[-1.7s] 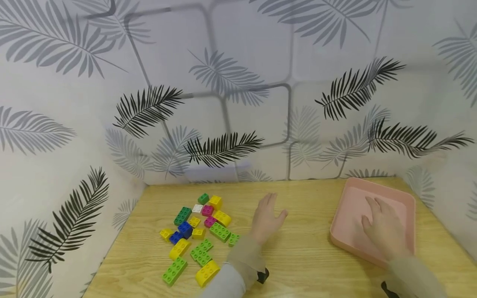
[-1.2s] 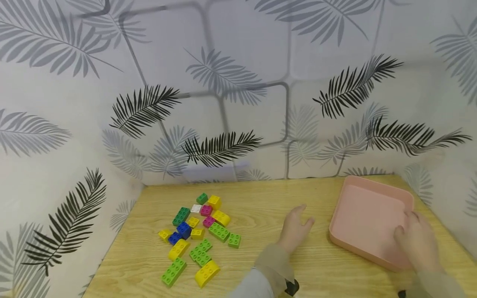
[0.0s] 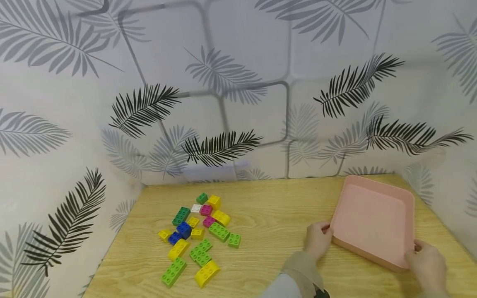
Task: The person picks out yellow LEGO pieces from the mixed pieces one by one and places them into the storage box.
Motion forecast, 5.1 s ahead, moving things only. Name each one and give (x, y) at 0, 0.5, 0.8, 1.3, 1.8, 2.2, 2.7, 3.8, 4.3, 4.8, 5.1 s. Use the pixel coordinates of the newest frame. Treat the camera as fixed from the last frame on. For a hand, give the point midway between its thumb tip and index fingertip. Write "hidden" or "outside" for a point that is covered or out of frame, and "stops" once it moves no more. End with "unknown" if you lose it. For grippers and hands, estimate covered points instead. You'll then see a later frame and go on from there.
pink plastic tray: (374, 219) (373, 219) (371, 220) (364, 221) (350, 220) (336, 219) (320, 219) (291, 225) (286, 227) (282, 231) (282, 231)
left hand: (326, 220) (326, 221) (325, 221) (320, 223) (311, 227) (299, 229) (285, 231) (261, 242) (256, 247) (252, 250) (252, 251)
right hand: (401, 239) (401, 238) (399, 238) (393, 236) (379, 232) (365, 229) (348, 228) (321, 231) (315, 234) (312, 237) (313, 237)

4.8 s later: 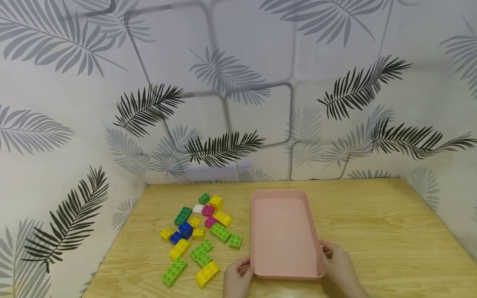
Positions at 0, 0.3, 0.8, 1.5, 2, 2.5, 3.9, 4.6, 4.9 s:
long yellow LEGO brick: (208, 274) (208, 274) (208, 274) (208, 274) (211, 274) (212, 275) (219, 252) (230, 212) (237, 202)
left hand: (254, 252) (254, 253) (251, 242) (228, 251) (221, 262) (218, 265) (224, 243) (233, 206) (239, 195)

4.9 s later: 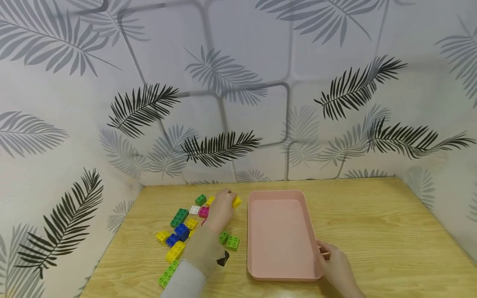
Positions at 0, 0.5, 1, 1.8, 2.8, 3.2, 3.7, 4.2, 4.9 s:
long yellow LEGO brick: (234, 204) (256, 195) (278, 194) (288, 210) (291, 211) (286, 210) stops
left hand: (236, 196) (255, 191) (275, 191) (286, 203) (288, 206) (291, 203) (293, 199) (283, 195) (245, 200)

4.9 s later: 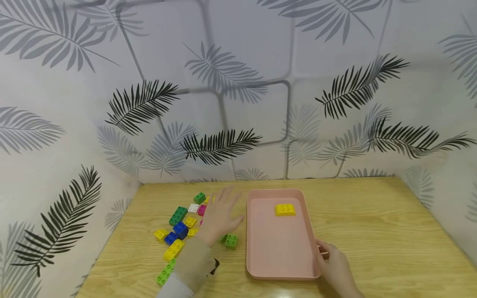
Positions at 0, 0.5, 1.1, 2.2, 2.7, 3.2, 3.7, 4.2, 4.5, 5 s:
long yellow LEGO brick: (174, 250) (174, 250) (174, 250) (181, 247) (181, 247) (180, 244) (184, 226) (217, 203) (235, 198) (267, 198)
left hand: (245, 199) (210, 210) (191, 230) (184, 236) (184, 237) (184, 233) (187, 219) (219, 198) (235, 193) (265, 193)

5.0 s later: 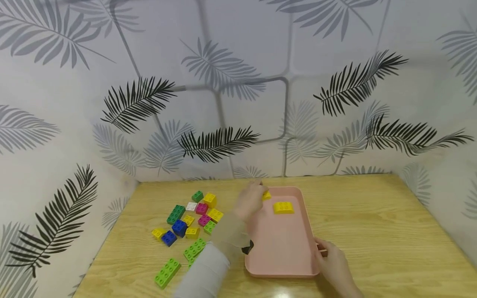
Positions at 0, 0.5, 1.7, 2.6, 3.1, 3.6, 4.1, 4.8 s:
long yellow LEGO brick: (265, 196) (283, 203) (294, 222) (290, 222) stops
left hand: (263, 191) (282, 202) (291, 216) (290, 205) (264, 194) (228, 193) (191, 202) (170, 222)

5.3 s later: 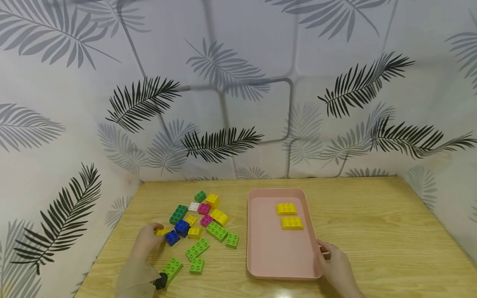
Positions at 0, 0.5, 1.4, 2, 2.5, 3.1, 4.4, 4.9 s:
small yellow LEGO brick: (161, 233) (161, 232) (176, 209) (216, 194) (243, 193) (266, 203) (270, 215) (268, 214)
left hand: (170, 226) (169, 226) (184, 205) (219, 190) (245, 189) (266, 199) (269, 208) (262, 205)

